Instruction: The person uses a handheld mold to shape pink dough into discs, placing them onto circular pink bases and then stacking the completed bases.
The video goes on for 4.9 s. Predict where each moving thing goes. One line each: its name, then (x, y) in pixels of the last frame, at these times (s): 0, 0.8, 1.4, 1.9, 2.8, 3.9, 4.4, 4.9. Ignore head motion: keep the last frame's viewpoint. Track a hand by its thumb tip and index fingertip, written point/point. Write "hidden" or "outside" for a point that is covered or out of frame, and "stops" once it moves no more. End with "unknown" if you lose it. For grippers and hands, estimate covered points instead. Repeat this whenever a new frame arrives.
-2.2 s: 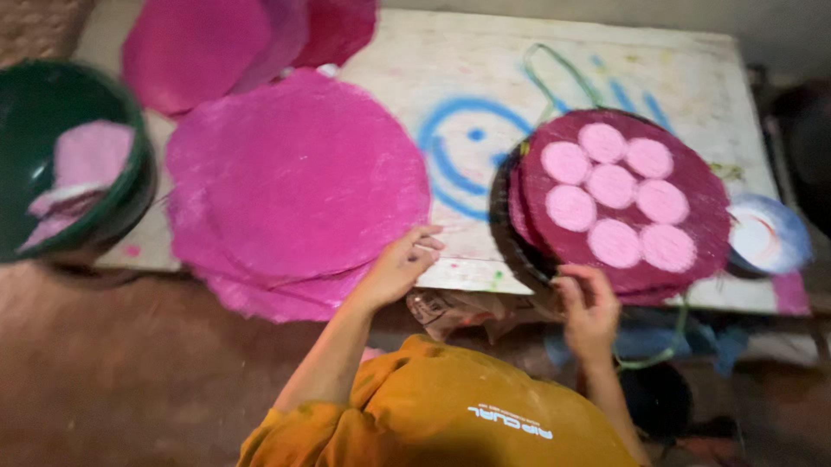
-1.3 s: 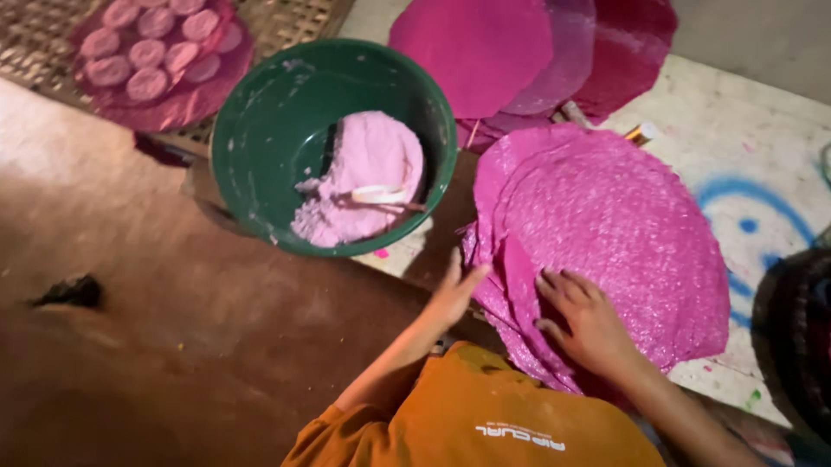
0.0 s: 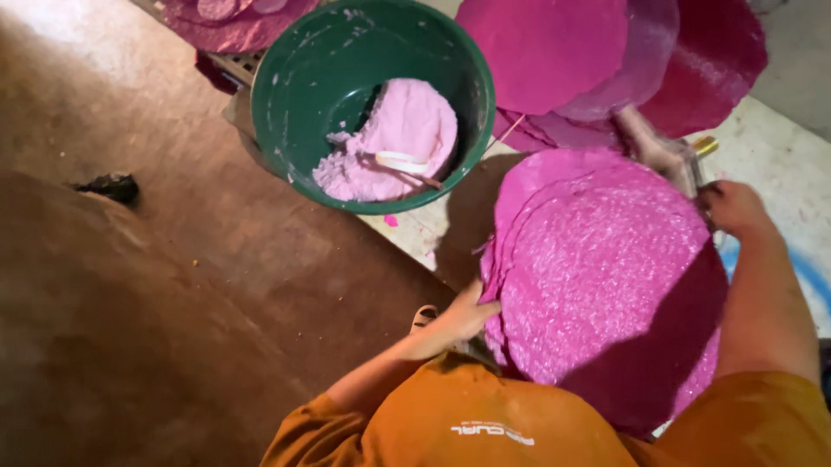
dough press body with brass barrel: (686, 158) outside (361, 263) outside (74, 16) (114, 31) (137, 41) (180, 82)
dough press plunger with wooden handle: (653, 147) outside (443, 268) (140, 153) (250, 6) (243, 12) (274, 10) (315, 86)
white plastic ring mold: (401, 162) (551, 248) (545, 280) stops
wooden spatula stick: (406, 174) (406, 174) (406, 174) (406, 174) (406, 174) (334, 180) (426, 126) (326, 109)
left hand: (506, 299)/(506, 261) (527, 227)/(519, 226) (404, 323)/(448, 304) (253, 204)/(269, 207) (228, 121)/(262, 125) (253, 70)/(235, 34) (278, 87)/(258, 35) (307, 141)/(307, 100)
right hand: (694, 188)/(696, 190) outside (535, 342)/(525, 293) (269, 186)/(272, 156) (334, 32)/outside (356, 204)/(326, 179) (427, 143)/(424, 138) (309, 140)/(304, 123)

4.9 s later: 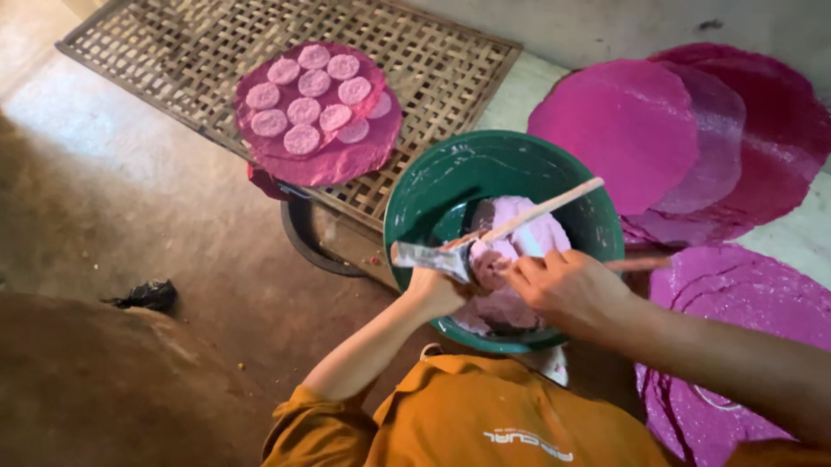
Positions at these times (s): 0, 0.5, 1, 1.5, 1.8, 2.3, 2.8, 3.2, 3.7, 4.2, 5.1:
dough press body with brass barrel: (467, 263) (464, 238) (436, 194) (441, 191) (465, 223) (451, 236) (442, 238) (447, 213) (455, 193) (438, 197) (470, 215)
dough press plunger with wooden handle: (526, 227) (520, 190) (466, 137) (482, 142) (523, 171) (526, 191) (511, 194) (503, 168) (490, 133) (508, 155) (501, 139)
wooden spatula stick: (591, 266) (594, 252) (515, 267) (540, 258) (595, 221) (621, 248) (622, 262) (628, 273) (545, 277) (600, 228) (588, 285)
left hand: (496, 272)/(485, 229) (487, 245)/(477, 194) (452, 196)/(428, 150) (455, 200)/(445, 160) (482, 226)/(474, 178) (472, 236)/(478, 225) (460, 228)/(466, 201) (475, 224)/(472, 193) (473, 207)/(464, 168) (451, 223)/(458, 208) (488, 236)/(488, 213)
right hand: (533, 283)/(524, 266) (526, 262)/(520, 247) (510, 277)/(504, 246) (533, 271)/(528, 241) (520, 241)/(515, 235) (578, 268)/(565, 249) (583, 278)/(568, 260) (573, 269)/(540, 246) (533, 283)/(530, 274) (590, 245)/(585, 242) (594, 292)/(591, 249)

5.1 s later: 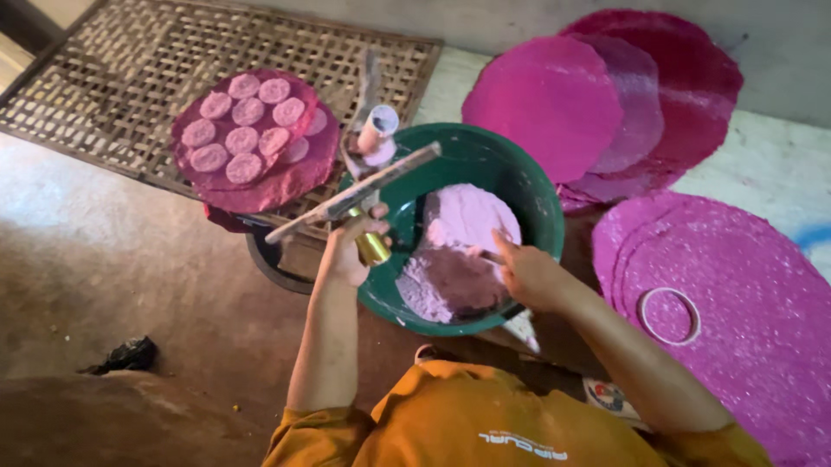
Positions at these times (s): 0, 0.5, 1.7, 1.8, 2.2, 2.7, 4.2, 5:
stack of round pink woven sheets: (714, 311) (714, 311) (714, 311) (714, 311) (714, 311) (714, 311) (714, 311) (704, 332)
dough press body with brass barrel: (361, 210) (665, 333) (752, 357) (746, 345) (721, 310) (731, 312) (812, 298) outside
dough press plunger with wooden handle: (373, 132) outside outside outside (781, 300) (786, 305) outside outside
wooden spatula stick: (493, 257) hidden (578, 263) stops
left hand: (381, 227)/(380, 205) (697, 376)/(699, 340) (729, 267)/(785, 239) (720, 250)/(758, 238) (654, 206)/(692, 204) (664, 206)/(698, 214) (673, 306)/(711, 246) (631, 241)/(616, 213)
right hand: (501, 262)/(491, 223) outside outside/(810, 424) outside/(828, 421) outside/(786, 358) (830, 337)/(788, 363) outside outside

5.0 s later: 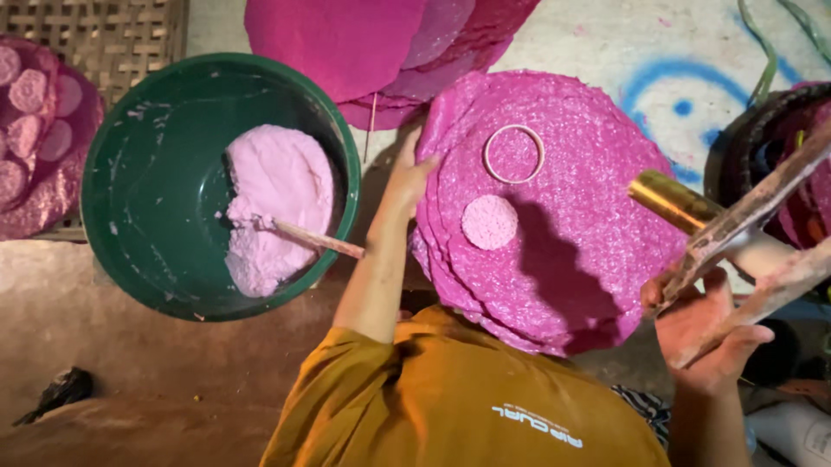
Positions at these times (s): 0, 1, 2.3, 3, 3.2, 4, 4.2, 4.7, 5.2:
dough press body with brass barrel: (712, 227) (532, 215) (485, 174) (489, 157) (487, 146) (717, 224) (700, 219) (494, 403) (88, 402)
dough press plunger with wooden handle: (779, 279) (587, 202) (509, 150) (520, 138) (525, 135) (789, 235) (774, 206) (554, 453) (318, 391)
left hand: (438, 150)/(421, 122) (450, 112)/(505, 99) (405, 73)/(418, 92) (420, 61)/(435, 83) (401, 59)/(444, 42) (526, 190)/(540, 93) (593, 229)/(639, 116) (506, 410)/(529, 375) (150, 414)/(155, 374)
right hand: (778, 343)/(697, 246) (615, 233)/(578, 251) (543, 175)/(546, 186) (550, 163)/(552, 163) (567, 168)/(552, 173) (774, 303)/(709, 257) (727, 299)/(691, 276) outside/(582, 371) (351, 395)/(345, 360)

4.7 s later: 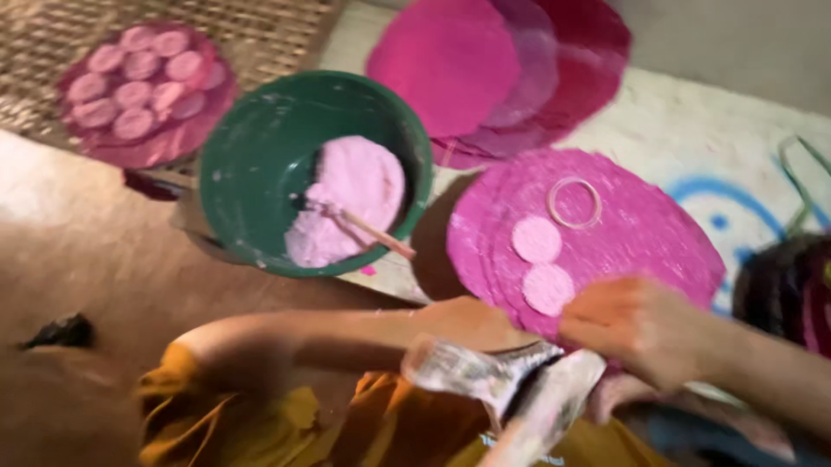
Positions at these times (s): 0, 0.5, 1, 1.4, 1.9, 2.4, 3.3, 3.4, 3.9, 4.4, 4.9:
dough press body with brass barrel: (500, 374) (186, 247) (154, 178) (159, 172) (167, 165) (202, 191) (222, 204) (202, 194) (214, 176) (188, 135) (188, 134)
dough press plunger with wooden handle: (552, 402) (372, 299) (187, 110) (183, 112) (186, 108) (252, 131) (274, 165) (247, 150) (261, 124) (207, 73) (222, 76)
wooden spatula stick: (370, 231) (370, 231) (391, 249) (390, 214) (363, 256) (402, 163) (312, 190) (336, 187) (328, 176) (311, 212) (346, 187)
left hand: (509, 380)/(535, 361) (228, 274)/(245, 246) (190, 190)/(190, 159) (193, 164)/(157, 122) (199, 161)/(164, 122) (221, 205)/(215, 138) (235, 196)/(245, 168) (217, 190)/(221, 163) (232, 185)/(223, 133) (213, 139)/(194, 100) (214, 152)/(216, 123)
right hand: (597, 413)/(590, 347) (405, 303)/(404, 280) (315, 215)/(333, 203) (332, 213)/(321, 195) (307, 257)/(300, 248) (322, 177)/(324, 167) (201, 198)/(202, 191) (230, 186)/(229, 178) (234, 186)/(231, 171) (282, 219)/(286, 197) (316, 200)/(320, 180)

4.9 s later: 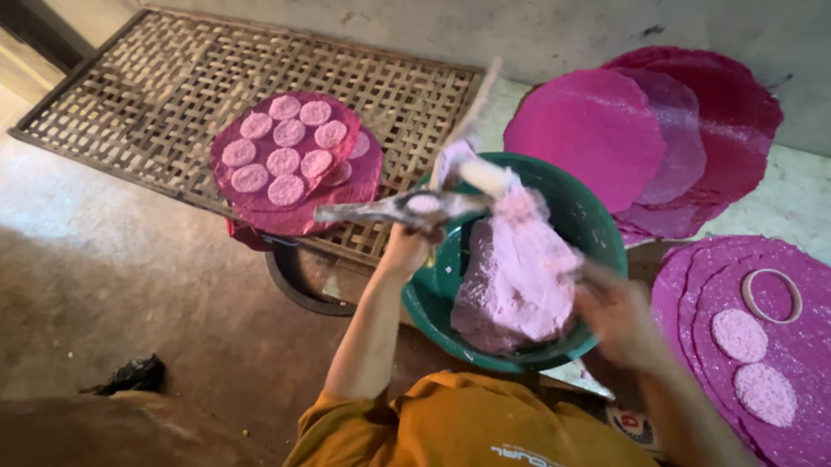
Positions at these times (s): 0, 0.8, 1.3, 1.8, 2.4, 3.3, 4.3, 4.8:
stack of round pink woven sheets: (753, 350) (753, 350) (753, 350) (753, 350) (753, 350) (796, 364) outside outside
dough press body with brass barrel: (419, 210) (439, 269) (616, 357) (813, 453) outside outside outside outside
dough press plunger with wooden handle: (465, 158) (487, 211) (748, 312) outside outside outside outside outside
white plastic ring mold: (771, 296) (771, 296) (771, 296) (771, 296) (771, 296) (771, 296) (765, 353) (818, 363)
wooden spatula stick: (578, 270) (599, 275) (640, 300) (684, 326) (684, 326) (684, 326) (684, 326) (710, 316)
left hand: (448, 230)/(445, 200) (450, 288)/(461, 252) (614, 375)/(648, 355) outside/(829, 453) outside (759, 401)/(735, 360) (791, 397)/(802, 383) (763, 335)/(765, 293)
right hand: (575, 290)/(569, 266) (591, 296)/(584, 270) (739, 304)/(736, 244) outside outside outside outside outside

